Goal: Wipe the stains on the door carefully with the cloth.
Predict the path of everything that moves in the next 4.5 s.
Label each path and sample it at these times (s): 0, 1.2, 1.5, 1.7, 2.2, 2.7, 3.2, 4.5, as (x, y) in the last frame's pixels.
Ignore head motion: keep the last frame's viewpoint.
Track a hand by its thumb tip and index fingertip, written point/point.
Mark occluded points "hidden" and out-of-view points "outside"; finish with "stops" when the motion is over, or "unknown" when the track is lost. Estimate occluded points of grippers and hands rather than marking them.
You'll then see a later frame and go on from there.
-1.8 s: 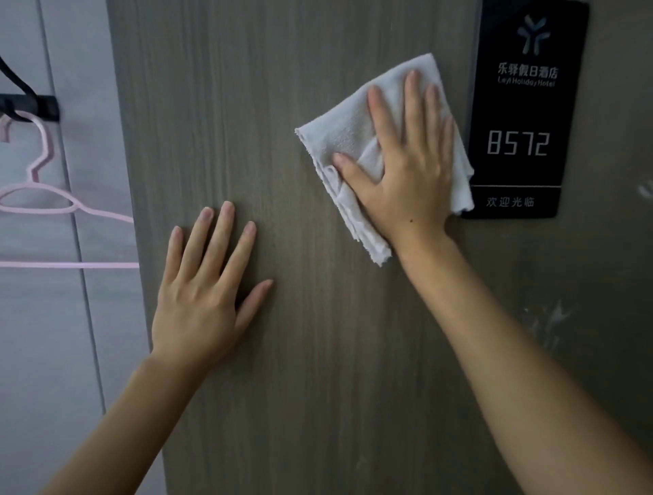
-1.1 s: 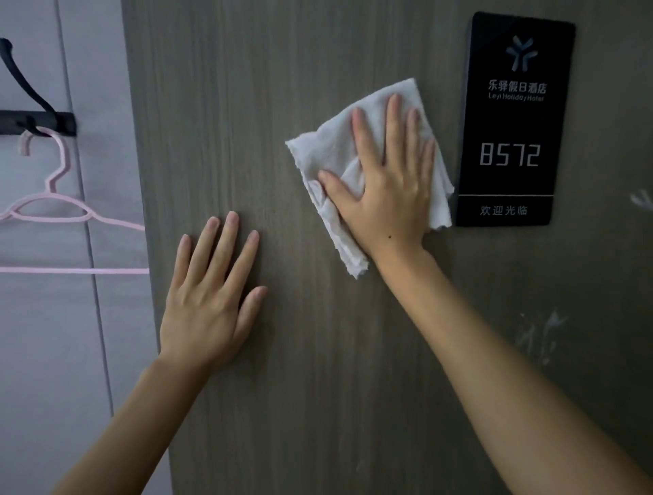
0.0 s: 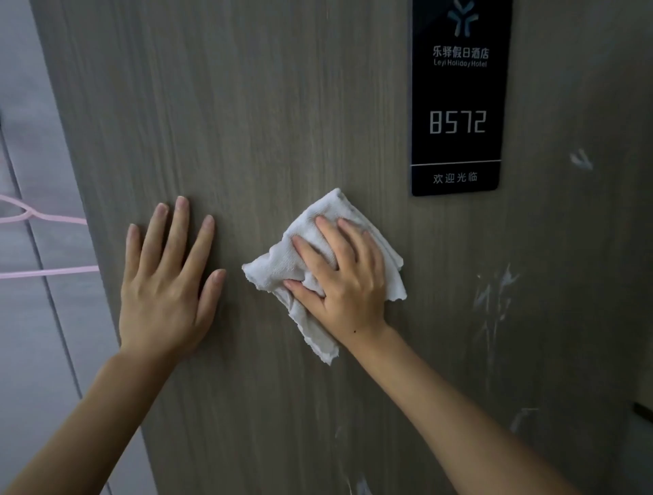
white cleaning cloth: (325, 265) (520, 239) (490, 293) (471, 326) (512, 263) (505, 239) (455, 327) (519, 249)
left hand: (216, 258)/(201, 213) (436, 257)/(414, 218) (432, 259)/(415, 218) (433, 257)/(415, 219) (440, 260)/(416, 220) (452, 263)/(415, 221) (417, 257)/(389, 212) (463, 263)/(451, 214)
right hand: (285, 261)/(299, 230) (481, 245)/(502, 201) (451, 306)/(465, 260) (440, 343)/(436, 299) (473, 264)/(501, 223) (469, 234)/(505, 195) (411, 349)/(413, 301) (481, 239)/(510, 202)

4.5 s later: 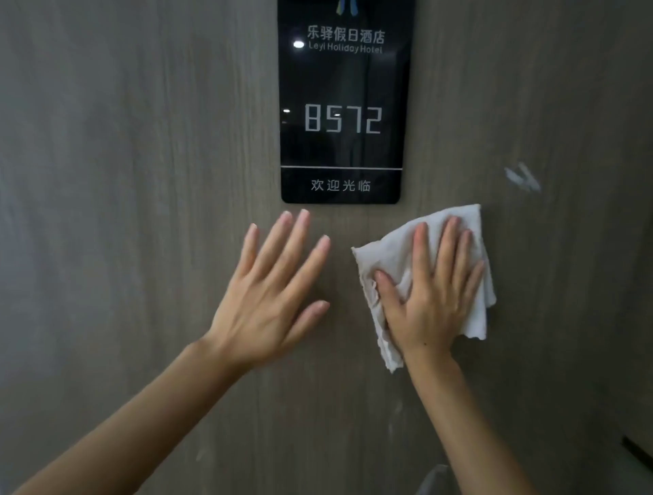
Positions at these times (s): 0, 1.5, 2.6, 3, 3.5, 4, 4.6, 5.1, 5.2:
white cleaning cloth: (426, 278) (513, 217) (506, 258) (550, 164) (464, 282) (512, 176) (569, 156) (516, 299) (529, 295)
left hand: (327, 288)/(321, 227) (441, 215)/(414, 155) (439, 217)/(411, 154) stops
right hand: (381, 260)/(427, 221) (462, 237)/(471, 176) (450, 265)/(469, 211) (510, 137)/(554, 98) (417, 308)/(416, 254) (470, 166)/(503, 120) (521, 147)/(551, 99) (466, 309)/(479, 260) (485, 311)/(486, 263)

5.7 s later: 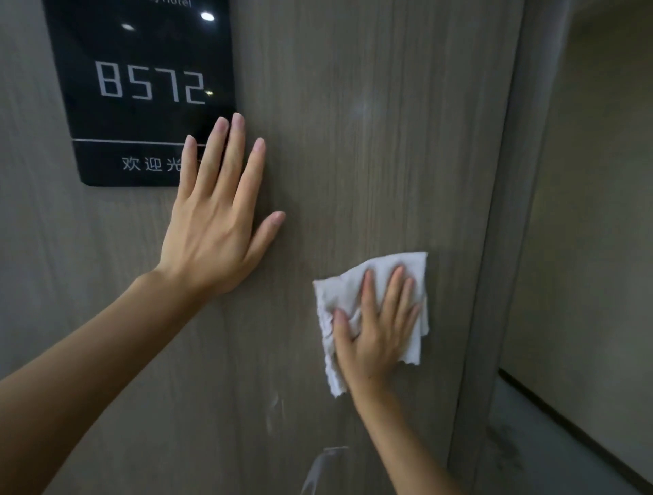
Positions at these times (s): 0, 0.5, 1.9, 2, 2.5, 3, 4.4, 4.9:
white cleaning cloth: (371, 313) (280, 420) (384, 280) (377, 292) (345, 474) (357, 391) (302, 487) (110, 446)
left hand: (281, 201)/(252, 132) (252, 334)/(258, 278) (256, 347)/(248, 289) (251, 376)/(241, 325) (255, 402)/(235, 365) (254, 400)/(233, 364) (241, 420)/(229, 379) outside
right hand: (339, 299)/(371, 263) (243, 434)/(238, 394) (345, 282)/(371, 244) (336, 298)/(359, 257) (326, 494)/(299, 480) (315, 414)/(323, 374) outside/(250, 484) (51, 472)/(57, 421)

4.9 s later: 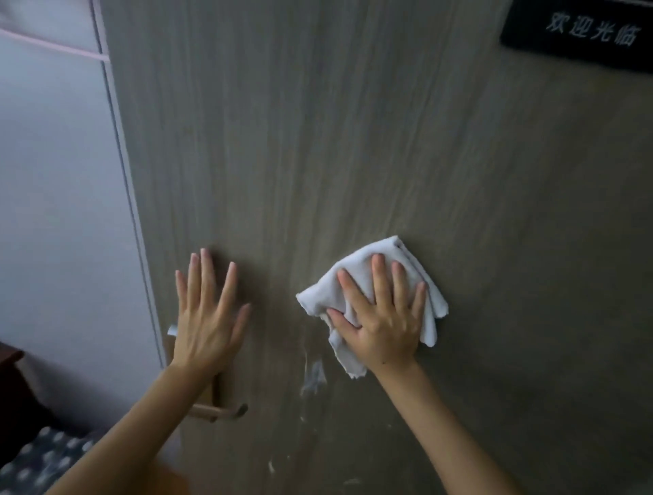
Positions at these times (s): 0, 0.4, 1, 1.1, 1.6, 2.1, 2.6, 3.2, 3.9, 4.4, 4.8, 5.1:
white cleaning cloth: (374, 299) (316, 336) (351, 299) (330, 306) (423, 338) (305, 336) (434, 368) (429, 377) (313, 390) (342, 401) (321, 421) (310, 427)
left hand: (249, 292)/(229, 256) (253, 284)/(237, 247) (258, 290)/(237, 249) (258, 291)/(237, 250) (257, 289)/(236, 251) (256, 292)/(238, 252) (257, 308)/(240, 271) (286, 461)/(294, 430) (260, 412)/(246, 390) (264, 418)/(254, 388) (265, 419)/(255, 379) (266, 414)/(256, 378)
right hand: (328, 299)/(346, 264) (280, 338)/(279, 305) (316, 295)/(332, 259) (298, 305)/(308, 270) (387, 335)/(394, 301) (272, 332)/(275, 301) (400, 364)/(405, 333) (398, 361)/(424, 337) (280, 391)/(291, 366) (311, 392)/(326, 369) (297, 413)/(310, 396) (286, 422)/(288, 403)

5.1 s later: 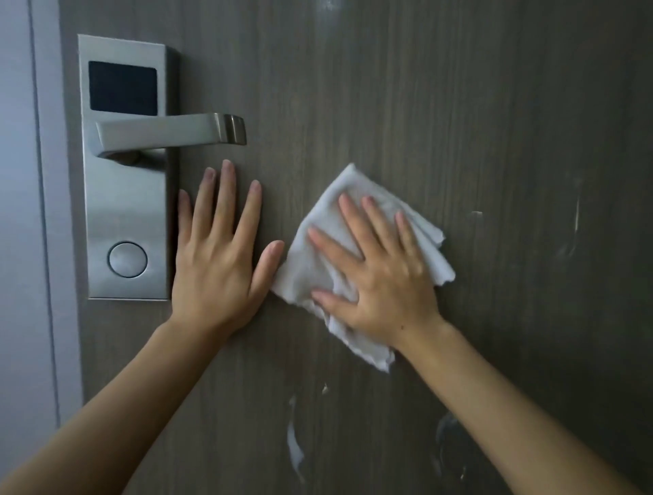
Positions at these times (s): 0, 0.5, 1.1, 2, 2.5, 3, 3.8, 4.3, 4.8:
white cleaning cloth: (360, 262) (358, 210) (383, 162) (383, 261) (327, 427) (330, 391) (330, 399) (351, 403) (324, 436)
right hand: (314, 284)/(314, 218) (309, 220)/(330, 157) (333, 167)/(355, 106) (339, 262)/(363, 212) (287, 449)/(281, 396) (285, 392)/(300, 344) (283, 411)/(298, 360) (312, 423)/(308, 367) (286, 455)/(283, 405)

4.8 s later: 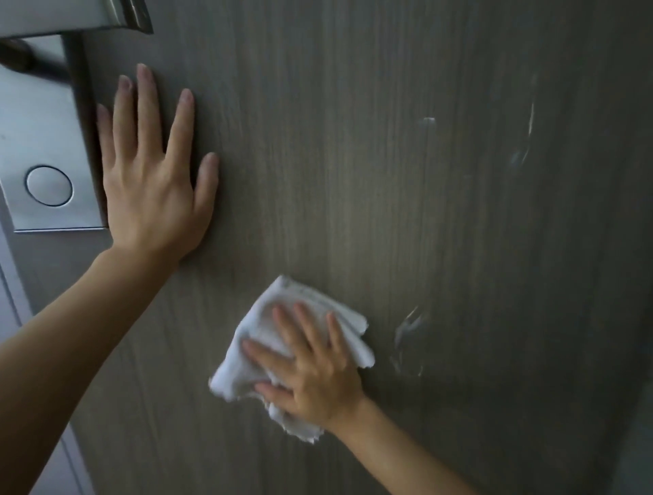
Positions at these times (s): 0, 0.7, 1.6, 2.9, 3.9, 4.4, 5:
white cleaning cloth: (292, 353) (431, 258) (404, 367) (328, 271) (316, 357) (326, 410) (335, 364)
left hand: (205, 146)/(174, 87) (355, 190)/(351, 134) (357, 191)/(346, 133) (223, 219)/(216, 158) (246, 229)/(235, 166) stops
right hand: (257, 372)/(249, 329) (399, 247)/(441, 208) (356, 381)/(362, 333) (271, 279)/(287, 223) (270, 366)/(280, 317) (298, 427)/(281, 389) (290, 370)/(296, 324)

